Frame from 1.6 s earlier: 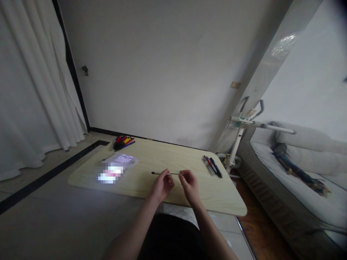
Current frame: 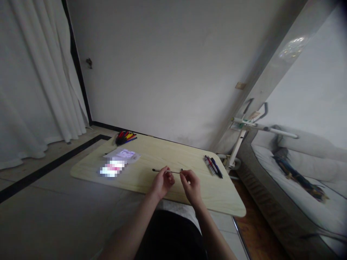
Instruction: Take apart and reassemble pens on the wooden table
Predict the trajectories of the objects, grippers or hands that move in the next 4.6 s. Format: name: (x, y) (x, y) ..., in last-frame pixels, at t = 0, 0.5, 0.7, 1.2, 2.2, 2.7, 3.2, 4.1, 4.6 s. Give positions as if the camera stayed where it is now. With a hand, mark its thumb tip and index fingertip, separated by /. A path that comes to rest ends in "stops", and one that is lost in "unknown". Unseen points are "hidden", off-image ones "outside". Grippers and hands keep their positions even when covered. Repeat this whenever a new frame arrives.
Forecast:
small pen tip cone: (181, 173) (181, 173) (182, 173) (183, 173) (188, 172) stops
right hand: (182, 175)/(181, 176) (183, 176)/(180, 174) (184, 175)/(181, 175) (186, 176)/(183, 176) (191, 175)/(188, 174) stops

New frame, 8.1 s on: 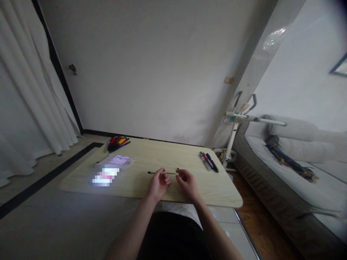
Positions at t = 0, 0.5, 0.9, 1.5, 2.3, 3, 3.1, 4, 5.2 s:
right hand: (179, 177)/(177, 172) (174, 178)/(173, 174) (173, 178)/(174, 174) (173, 179)/(174, 175) (173, 178)/(174, 177) (173, 179)/(174, 177) (173, 179)/(174, 177) (173, 179)/(174, 178) (124, 190)/(123, 186)

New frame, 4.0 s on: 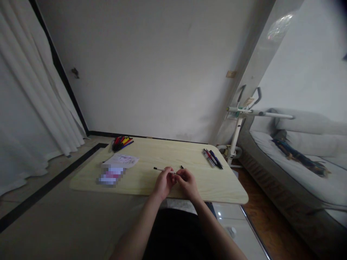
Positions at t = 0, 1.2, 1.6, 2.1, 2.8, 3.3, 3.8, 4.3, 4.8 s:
right hand: (176, 176)/(177, 175) (129, 188)/(128, 184) (124, 186)/(121, 187) (122, 185)/(120, 186) (166, 196)/(167, 201) (176, 178)/(180, 177) (173, 176)/(176, 172) stops

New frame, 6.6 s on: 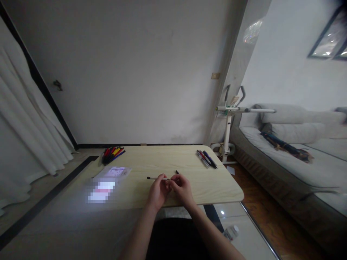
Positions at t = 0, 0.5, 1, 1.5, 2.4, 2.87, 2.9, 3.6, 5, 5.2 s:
thin ink refill: (168, 179) (170, 180) (172, 179) (173, 179) (173, 177) (175, 175) (175, 175) (180, 172) stops
right hand: (171, 182)/(172, 181) (174, 182)/(175, 181) (177, 179)/(179, 178) (180, 179)/(181, 178) (180, 175)/(181, 175) (180, 174)/(181, 174) stops

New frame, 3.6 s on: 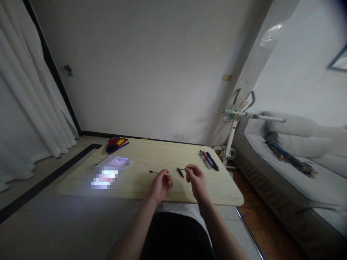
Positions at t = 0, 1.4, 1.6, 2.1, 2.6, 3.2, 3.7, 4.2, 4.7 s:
right hand: (187, 169)/(187, 169) (185, 171)/(185, 170) (185, 171)/(185, 170) (188, 170)/(188, 169) (189, 171)/(188, 171) (190, 174)/(188, 173) stops

